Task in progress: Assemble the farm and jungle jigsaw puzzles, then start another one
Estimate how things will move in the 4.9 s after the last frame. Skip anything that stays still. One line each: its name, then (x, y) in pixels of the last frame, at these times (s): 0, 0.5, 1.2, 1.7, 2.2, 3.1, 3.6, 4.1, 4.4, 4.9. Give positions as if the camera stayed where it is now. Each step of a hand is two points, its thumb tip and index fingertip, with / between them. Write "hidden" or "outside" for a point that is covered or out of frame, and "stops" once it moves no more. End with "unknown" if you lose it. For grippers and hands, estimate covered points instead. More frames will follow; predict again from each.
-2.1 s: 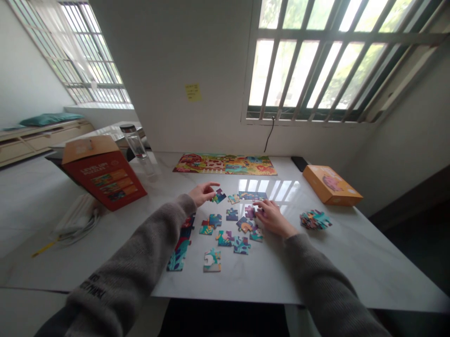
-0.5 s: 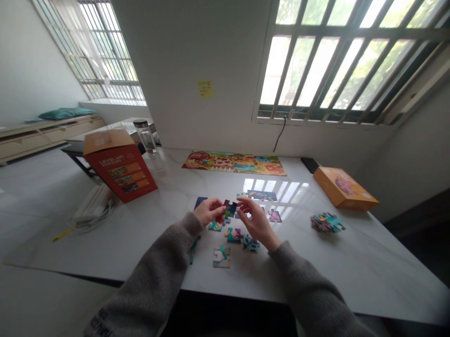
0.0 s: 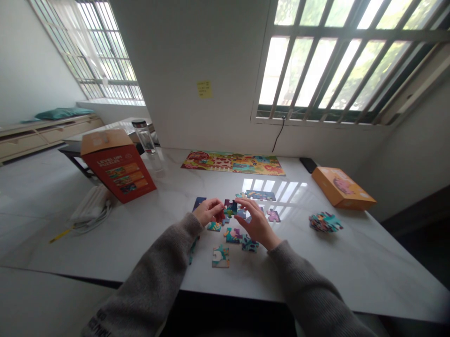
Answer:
purple and green puzzle piece: (231, 207) (253, 212) (274, 211) (264, 206) (276, 213) (292, 230) (293, 231) (295, 226) (292, 228) (292, 244)
pink puzzle piece: (273, 215) (273, 215) (273, 215) (273, 215) (273, 215) (273, 215) (276, 219) (275, 224) (275, 228) (273, 219)
left hand: (226, 205)/(223, 210) (227, 208)/(224, 210) (229, 212)/(227, 213) (231, 215)/(229, 215) (230, 215)/(228, 215) (254, 234)/(257, 228) (272, 224)/(272, 216) (268, 229)/(276, 219) (269, 232)/(275, 224) (261, 215)/(263, 212)
right hand: (237, 215)/(234, 201) (257, 220)/(255, 209) (276, 216)/(274, 206) (267, 209)/(264, 201) (278, 219)/(277, 210) (294, 236)/(293, 233) (293, 240)/(290, 233) (294, 233)/(292, 229) (292, 233)/(290, 229) (294, 251)/(289, 246)

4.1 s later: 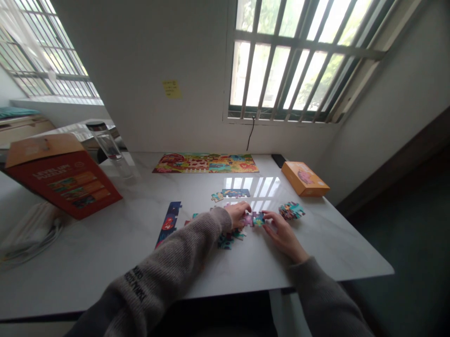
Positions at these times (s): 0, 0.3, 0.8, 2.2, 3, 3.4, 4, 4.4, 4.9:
purple and green puzzle piece: (258, 219) (256, 221) (255, 236) (248, 241) (248, 241) (248, 241) (248, 241) (248, 241) hidden
white and teal puzzle piece: (196, 260) (196, 260) (196, 260) (194, 260) (200, 202) stops
dark blue puzzle piece: (214, 212) (214, 212) (214, 212) (214, 212) (214, 212) (214, 212) (216, 216) (225, 220) (227, 221)
left hand: (243, 224)/(250, 214) (245, 227)/(250, 219) (236, 212)/(237, 209) (190, 268)/(196, 255) (199, 210)/(197, 203) (211, 217)/(213, 205) (213, 224)/(214, 212) (221, 227)/(222, 217) (219, 221)/(226, 208)
right hand: (265, 225)/(263, 221) (263, 225)/(261, 222) (265, 241)/(261, 237) (245, 246)/(239, 237) (244, 242)/(240, 236) (245, 240)/(240, 235) (247, 231)/(243, 224) (228, 216)/(228, 208) (231, 217)/(229, 209)

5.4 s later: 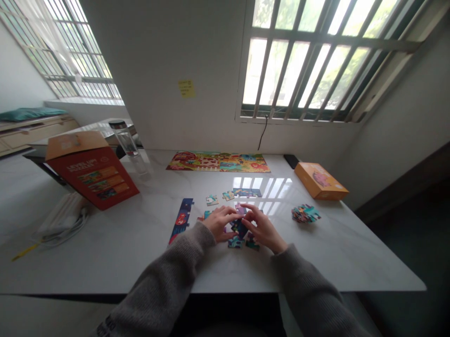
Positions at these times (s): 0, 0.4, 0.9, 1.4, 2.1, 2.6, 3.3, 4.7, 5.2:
dark blue puzzle piece: (239, 227) (250, 229) (242, 223) (240, 216) (242, 216) (242, 216) (243, 212) (242, 211) (238, 209)
teal and yellow puzzle piece: (228, 196) (228, 196) (228, 196) (228, 196) (228, 196) (228, 196) (228, 196) (224, 212) (225, 212)
left hand: (235, 232)/(242, 216) (237, 230)/(238, 221) (240, 234)/(238, 219) (239, 226)/(233, 216) (236, 224)/(238, 210) (236, 224)/(237, 210) (228, 219)/(230, 206) (222, 214)/(222, 206) (230, 220)/(235, 202)
right hand: (243, 219)/(241, 206) (247, 214)/(244, 205) (245, 213)/(245, 198) (246, 214)/(245, 208) (256, 208)/(252, 206) (255, 213)/(251, 205) (249, 220)/(246, 207) (247, 221)/(251, 197) (243, 217)/(245, 194)

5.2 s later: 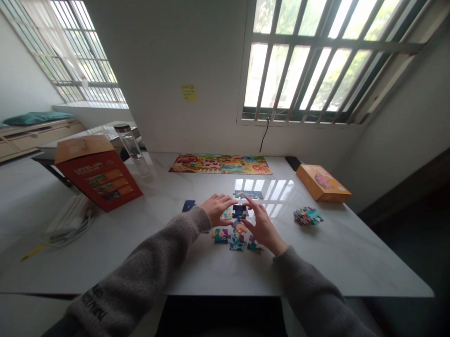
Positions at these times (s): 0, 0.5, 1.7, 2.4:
dark blue puzzle piece: (240, 212) (227, 192) (218, 193) (218, 193)
left hand: (231, 222)/(236, 204) (223, 198)/(226, 189) (213, 194)/(215, 189) (208, 210)/(210, 201)
right hand: (245, 219)/(246, 197) (246, 201)/(241, 192) (243, 203)/(238, 196) (250, 200)/(244, 198)

